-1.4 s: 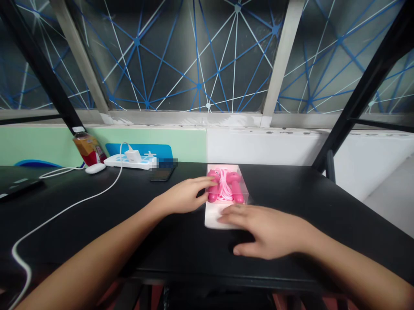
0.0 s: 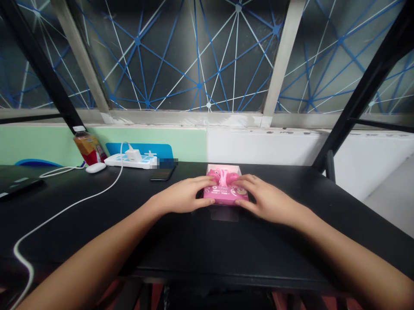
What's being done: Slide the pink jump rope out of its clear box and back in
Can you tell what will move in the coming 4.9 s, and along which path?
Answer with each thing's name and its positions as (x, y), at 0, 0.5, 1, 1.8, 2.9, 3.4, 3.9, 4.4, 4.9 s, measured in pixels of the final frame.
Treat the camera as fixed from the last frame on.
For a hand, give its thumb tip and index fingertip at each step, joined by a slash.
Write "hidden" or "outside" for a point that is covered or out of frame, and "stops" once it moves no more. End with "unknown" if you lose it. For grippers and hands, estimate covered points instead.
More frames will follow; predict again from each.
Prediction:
left hand: (213, 202)/(222, 185) (209, 201)/(220, 184) (209, 199)/(215, 184) (208, 195)/(213, 189) stops
right hand: (239, 201)/(231, 184) (243, 201)/(234, 187) (243, 199)/(236, 182) (243, 200)/(238, 190) (237, 219)/(229, 204) (237, 215)/(237, 206) (238, 205)/(237, 199) (240, 199)/(237, 199) (239, 198)/(231, 196)

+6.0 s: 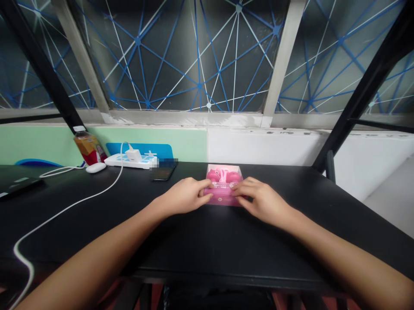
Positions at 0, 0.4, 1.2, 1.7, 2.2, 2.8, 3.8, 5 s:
pink jump rope: (224, 179) (224, 179) (224, 179) (224, 179) (224, 179) (224, 179) (226, 198) (228, 218)
clear plastic box: (224, 184) (225, 184) (224, 184) (223, 185) (225, 182) (225, 181) (226, 173) (219, 171)
pink and white cardboard insert: (224, 192) (224, 192) (224, 192) (224, 192) (225, 190) (226, 200) (223, 229) (231, 237)
left hand: (211, 195)/(213, 192) (211, 195)/(214, 191) (208, 196)/(213, 193) (207, 197)/(214, 193) (205, 194)/(214, 190) (210, 193)/(212, 192) (212, 181)/(211, 179) (209, 183)/(210, 171)
right hand: (241, 198)/(231, 199) (240, 197)/(232, 199) (238, 201)/(229, 200) (243, 199)/(230, 198) (241, 191)/(234, 192) (238, 214)/(230, 192) (249, 284)/(232, 284) (242, 202)/(238, 199)

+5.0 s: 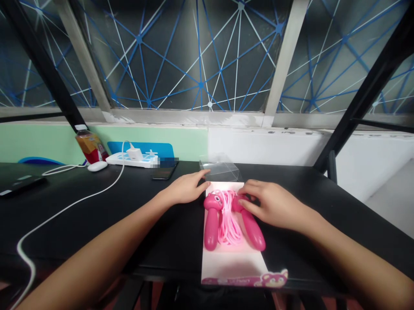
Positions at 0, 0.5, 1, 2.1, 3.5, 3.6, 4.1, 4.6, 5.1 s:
pink jump rope: (229, 219) (230, 218) (231, 216) (225, 215) (224, 216) (224, 216) (226, 212) (226, 203) (230, 199)
pink and white cardboard insert: (232, 239) (232, 239) (232, 236) (227, 236) (227, 236) (227, 236) (227, 236) (227, 227) (233, 226)
left hand: (210, 183)/(211, 171) (210, 184)/(211, 168) (217, 203)/(220, 194) (211, 204)/(213, 196) (210, 204)/(212, 195) (210, 203)/(212, 195) (216, 201)/(212, 192) (218, 195)/(217, 186) (210, 175)/(215, 166)
right hand: (243, 202)/(239, 200) (242, 208)/(237, 201) (241, 206)/(235, 195) (239, 204)/(237, 197) (244, 205)/(234, 197) (244, 205)/(233, 196) (241, 207)/(237, 196) (223, 232)/(212, 213) (238, 221)/(216, 210)

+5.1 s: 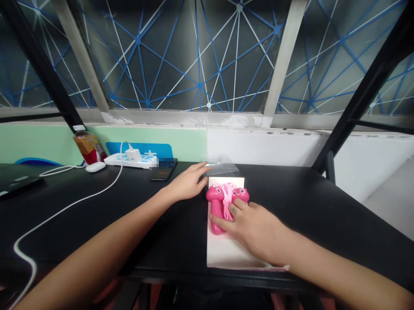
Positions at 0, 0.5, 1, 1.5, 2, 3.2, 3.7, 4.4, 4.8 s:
pink jump rope: (227, 206) (222, 212) (223, 211) (224, 198) (226, 198) (224, 187) (224, 187) (224, 183) (224, 183)
clear plastic box: (220, 168) (220, 175) (220, 175) (224, 181) (225, 178) (225, 183) (225, 187) stops
pink and white cardboard insert: (231, 232) (228, 239) (227, 237) (228, 219) (226, 227) (224, 204) (226, 202) (226, 196) (226, 196)
left hand: (208, 179)/(213, 169) (206, 182)/(208, 176) (207, 184)/(212, 178) (209, 194)/(217, 188) (207, 191)/(218, 185) (207, 194)/(216, 192) (213, 199)/(218, 193) (212, 202)/(219, 191) (210, 205)/(218, 191)
right hand: (236, 227)/(213, 216) (228, 237)/(212, 228) (224, 238)/(213, 228) (228, 216)/(216, 205) outside/(217, 265) (237, 246)/(220, 221) (240, 209)/(234, 185) (240, 209)/(230, 189) (246, 209)/(234, 190)

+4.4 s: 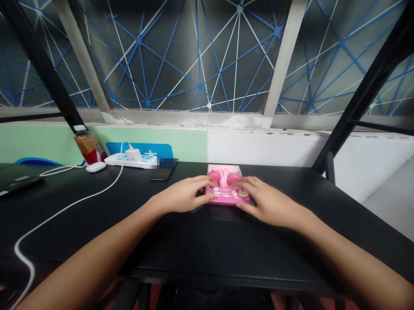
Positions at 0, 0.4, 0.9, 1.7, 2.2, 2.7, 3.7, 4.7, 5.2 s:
left hand: (213, 197)/(220, 187) (211, 201)/(219, 187) (208, 198)/(218, 187) (206, 197)/(212, 189) (209, 194)/(212, 190) (209, 193)/(212, 189) (209, 194)/(212, 190) stops
right hand: (240, 204)/(230, 185) (246, 204)/(234, 186) (245, 199)/(235, 187) (248, 202)/(237, 188) (245, 199)/(241, 192) (242, 200)/(237, 205) (238, 206)/(238, 203) (240, 198)/(235, 197) (240, 199)/(236, 200)

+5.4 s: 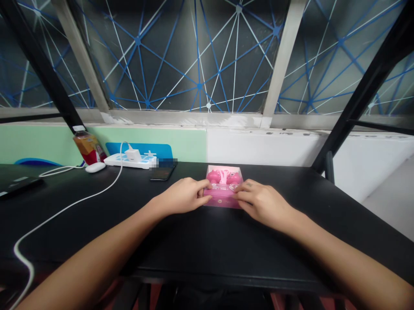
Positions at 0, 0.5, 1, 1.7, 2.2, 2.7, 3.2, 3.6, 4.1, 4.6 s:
pink jump rope: (224, 180) (224, 180) (224, 180) (224, 180) (224, 180) (224, 180) (224, 180) (213, 183) (214, 201) (224, 216)
clear plastic box: (224, 185) (224, 185) (225, 185) (225, 185) (225, 185) (224, 186) (224, 182) (220, 178) (222, 171) (222, 174)
pink and white cardboard insert: (224, 193) (224, 193) (224, 193) (224, 193) (224, 193) (224, 194) (222, 201) (218, 210) (222, 238) (226, 236)
left hand: (209, 198)/(211, 193) (209, 198)/(211, 194) (209, 198)/(211, 194) (209, 197)/(212, 194) (205, 198)/(212, 192) (209, 193)/(212, 194) (211, 194)/(214, 185) (206, 183)/(207, 178) (210, 175)/(209, 169) (214, 205)/(215, 193)
right hand: (239, 200)/(234, 201) (240, 201)/(235, 202) (242, 201)/(234, 201) (243, 201)/(234, 200) (240, 198)/(234, 194) (240, 197)/(236, 196) (237, 224)/(223, 215) (232, 246)/(216, 252) (254, 306)/(220, 294) (235, 208)/(234, 197)

